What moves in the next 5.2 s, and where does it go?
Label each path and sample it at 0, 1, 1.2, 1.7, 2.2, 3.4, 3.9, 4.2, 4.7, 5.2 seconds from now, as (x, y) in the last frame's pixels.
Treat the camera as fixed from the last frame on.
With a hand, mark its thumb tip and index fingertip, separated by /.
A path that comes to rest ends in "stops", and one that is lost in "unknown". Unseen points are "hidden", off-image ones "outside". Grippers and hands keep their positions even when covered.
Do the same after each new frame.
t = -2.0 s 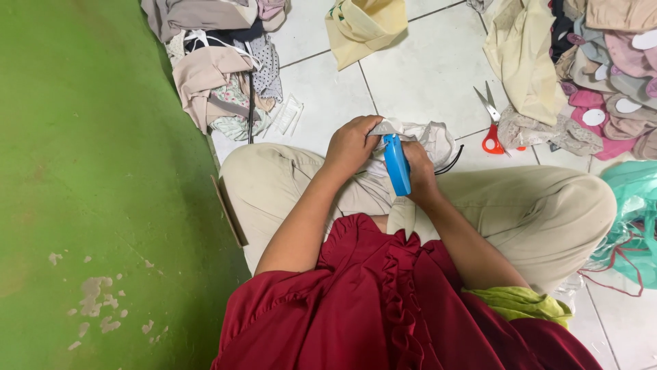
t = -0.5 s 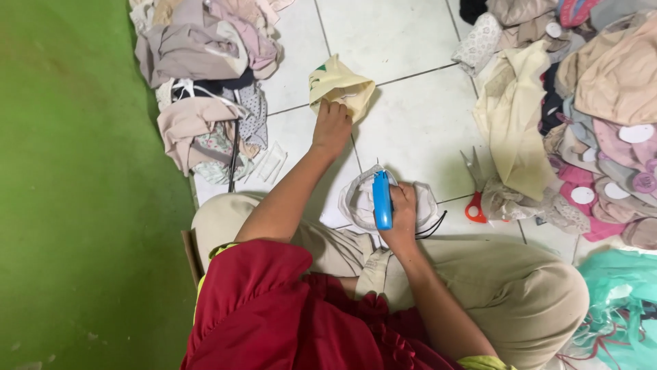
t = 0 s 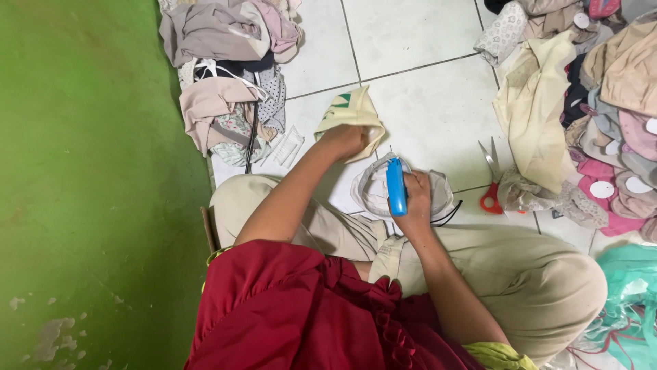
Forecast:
blue tagging gun: (396, 187) (400, 191) (399, 193) (398, 196) (392, 212) (398, 205) (399, 206) (399, 206) (405, 203) (408, 198)
light grey underwear: (378, 188) (382, 197) (380, 200) (378, 203) (419, 209) (380, 201) (380, 203) (380, 203) (380, 203) (385, 200)
pale yellow cloth pouch: (351, 121) (349, 117) (345, 120) (354, 135) stops
round white paper tag: hidden hidden hidden (358, 119) (374, 156) (380, 158) (381, 161) (382, 162) hidden hidden
left hand: (357, 138)/(360, 133) (353, 98)/(354, 95) (348, 94)/(346, 94) (347, 126)/(348, 120) (370, 160)/(372, 140) (376, 163)/(373, 155) (376, 163)/(372, 155) (376, 163)/(373, 156) (380, 167)/(381, 158) (382, 186)/(389, 160)
right hand: (395, 192)/(396, 180) (399, 201)/(400, 189) (399, 203)/(400, 191) (397, 205)/(397, 194) (382, 211)/(386, 199) (389, 205)/(388, 196) (388, 207)/(388, 197) (388, 207)/(388, 199) (386, 208)/(389, 199) (387, 207)/(393, 193)

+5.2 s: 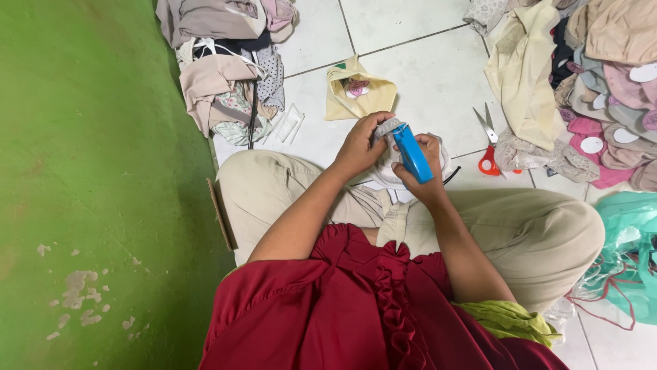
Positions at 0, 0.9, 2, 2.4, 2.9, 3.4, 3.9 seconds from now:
blue tagging gun: (412, 154) (422, 151) (413, 158) (409, 156) (432, 148) (431, 151) (438, 151)
round white paper tag: hidden hidden hidden hidden (357, 114) (396, 129) (394, 127)
left hand: (387, 143)/(393, 116) (374, 136)/(392, 123) (388, 137)/(396, 128) (384, 134)/(392, 121) (360, 120)/(364, 111) (396, 144)/(402, 119) (392, 139)/(397, 118)
right hand: (391, 164)/(397, 151) (398, 170)/(401, 150) (393, 160)/(398, 159) (389, 162)/(395, 161) (405, 150)/(411, 146) (413, 149)/(420, 143) (418, 149)/(425, 143)

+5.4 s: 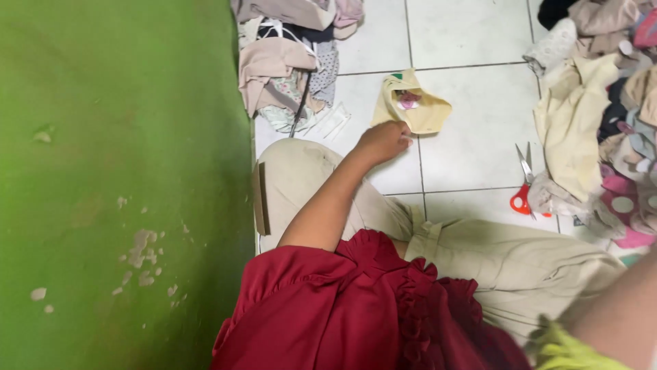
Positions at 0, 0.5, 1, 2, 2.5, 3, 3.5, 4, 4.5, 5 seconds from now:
blue tagging gun: hidden (510, 161) (516, 158) (553, 160) (544, 157) (495, 174) (607, 165) outside outside (511, 162)
pale pink underwear: (269, 62) (272, 66) (270, 60) (449, 170) (451, 170) (459, 196) (509, 162) (542, 160) (538, 141) (459, 160)
left hand: (403, 141)/(404, 137) (283, 73)/(249, 69) (274, 55)/(274, 51) (385, 175)/(381, 174) (401, 165)/(395, 161) (463, 178)/(466, 174) (471, 194)/(469, 180) (467, 196)/(469, 190) (421, 136)/(426, 127) (434, 152)/(440, 148)

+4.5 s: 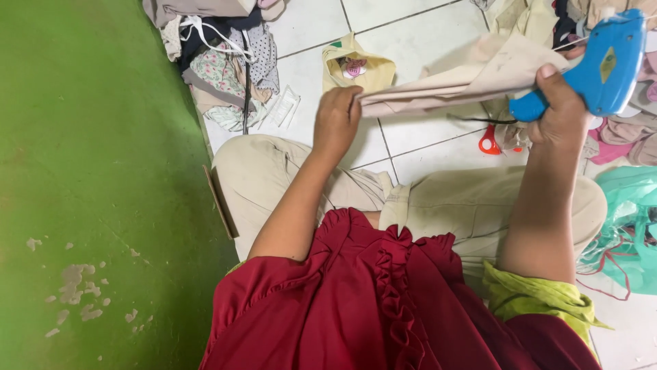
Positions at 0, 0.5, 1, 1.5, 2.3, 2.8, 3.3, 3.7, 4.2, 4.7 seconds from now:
blue tagging gun: (604, 70) (452, 108) (446, 113) (436, 121) (491, 97) (408, 144) (399, 144) (405, 140) stops
pale pink underwear: (472, 80) (403, 118) (400, 134) (398, 148) (413, 127) (398, 120) (416, 122) (419, 122) (415, 121) (404, 116)
left hand: (359, 102)/(361, 92) (378, 116)/(383, 110) (383, 115)/(385, 111) (396, 128)/(400, 122) (368, 110)/(371, 110) (369, 111)/(372, 109) (378, 114)/(380, 110) (378, 112)/(379, 101) (381, 118)/(387, 112) (353, 86)/(370, 73)
right hand: (546, 73)/(567, 59) (419, 121)/(443, 99) (411, 133)/(425, 115) (405, 145)/(416, 126) (473, 112)/(491, 96) (395, 155)/(405, 136) (386, 157)/(395, 139) (389, 143)/(396, 129) (390, 146)/(398, 131) (377, 155)/(398, 128)

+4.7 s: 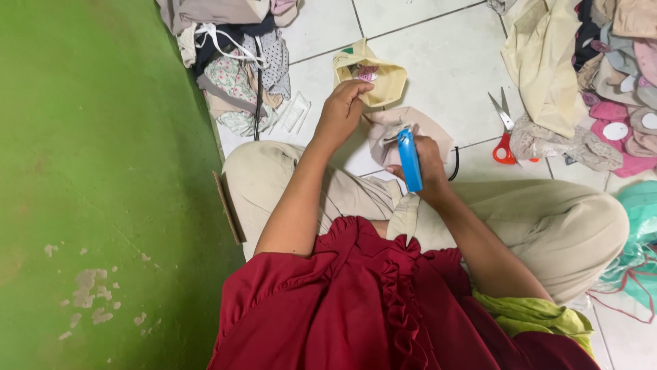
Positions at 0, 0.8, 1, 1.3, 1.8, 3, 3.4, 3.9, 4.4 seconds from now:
blue tagging gun: (410, 160) (405, 134) (407, 135) (409, 141) (409, 155) (402, 158) (402, 157) (404, 156) (423, 146)
pale yellow cloth pouch: (370, 76) (354, 70) (353, 68) (361, 71) (356, 86) stops
pale pink underwear: (409, 132) (412, 114) (414, 117) (413, 128) (416, 141) (415, 143) (415, 141) (416, 142) (399, 156)
round white paper tag: hidden hidden hidden (350, 56) (352, 86) (385, 119) (386, 119) (389, 119) hidden
left hand: (358, 101)/(375, 89) (362, 72)/(360, 78) (356, 65)/(358, 64) (348, 60)/(345, 46) (354, 91)/(346, 89) (378, 123)/(384, 111) (379, 123)/(386, 111) (383, 124)/(383, 109) (394, 144)/(397, 117)
right hand: (382, 169)/(402, 143) (385, 140)/(400, 127) (384, 141)/(403, 126) (387, 148)/(406, 131) (389, 163)/(404, 147) (384, 165)/(395, 150) (384, 165)/(395, 150) (384, 163)/(394, 149) (400, 154)/(402, 148)

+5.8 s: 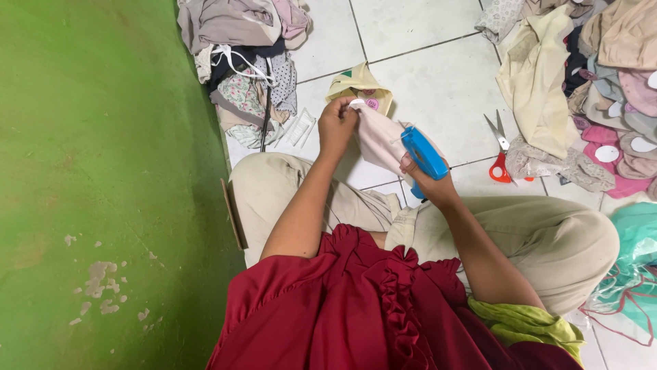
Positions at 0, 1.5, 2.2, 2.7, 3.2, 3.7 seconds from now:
blue tagging gun: (424, 155) (453, 142) (464, 135) (470, 130) (416, 151) (420, 144)
pale pink underwear: (382, 140) (407, 158) (608, 19) hidden hidden hidden
left hand: (356, 111)/(357, 103) (397, 144)/(406, 132) (376, 153)/(381, 146) (318, 104)/(313, 89) (287, 73)/(273, 54) (265, 42)/(239, 10)
right hand: (403, 157)/(403, 158) (419, 148)/(436, 134) (613, 32)/(619, 10) (459, 139)/(468, 132) (411, 160)/(419, 146) (411, 154)/(418, 144)

